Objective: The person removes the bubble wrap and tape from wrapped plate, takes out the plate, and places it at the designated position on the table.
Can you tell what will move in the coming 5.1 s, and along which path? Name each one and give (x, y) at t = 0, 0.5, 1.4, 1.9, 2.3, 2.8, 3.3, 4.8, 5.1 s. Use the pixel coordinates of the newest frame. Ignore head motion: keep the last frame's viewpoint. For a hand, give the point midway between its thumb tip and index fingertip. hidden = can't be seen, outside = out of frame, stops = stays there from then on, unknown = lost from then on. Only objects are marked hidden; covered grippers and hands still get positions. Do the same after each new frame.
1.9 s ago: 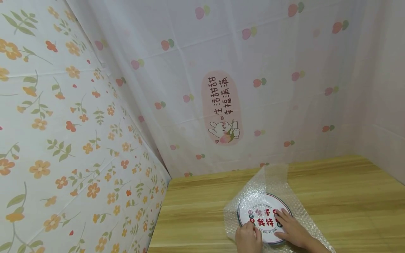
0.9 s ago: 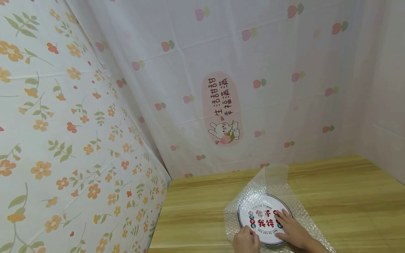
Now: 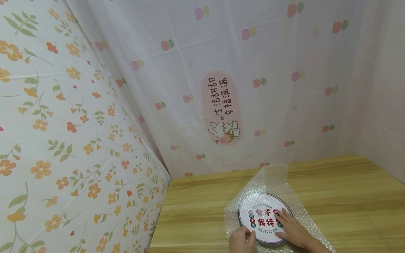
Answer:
left hand: (255, 236) (249, 235) (247, 236) (246, 240) (244, 242) (244, 250) outside unknown

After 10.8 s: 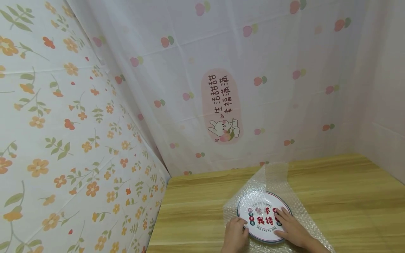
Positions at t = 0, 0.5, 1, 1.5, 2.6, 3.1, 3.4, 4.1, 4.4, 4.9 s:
left hand: (249, 228) (250, 228) (250, 225) (251, 224) (251, 221) (252, 222) (253, 223) (255, 224) stops

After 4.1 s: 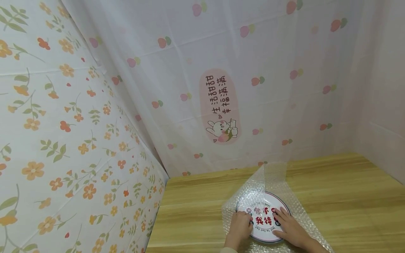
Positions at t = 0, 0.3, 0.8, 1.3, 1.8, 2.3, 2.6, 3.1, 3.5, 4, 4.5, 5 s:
left hand: (254, 224) (254, 224) (255, 224) (256, 225) (255, 221) (255, 218) (255, 218) (258, 216) (259, 216) stops

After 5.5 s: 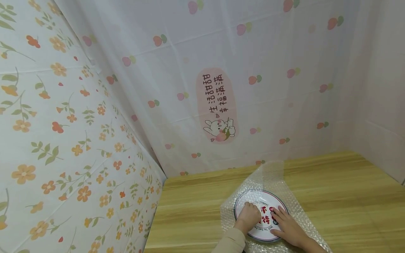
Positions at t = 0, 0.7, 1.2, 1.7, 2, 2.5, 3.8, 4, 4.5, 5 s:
left hand: (259, 216) (258, 217) (258, 215) (257, 213) (258, 214) (258, 214) (264, 212) (267, 214) (268, 217) (268, 217)

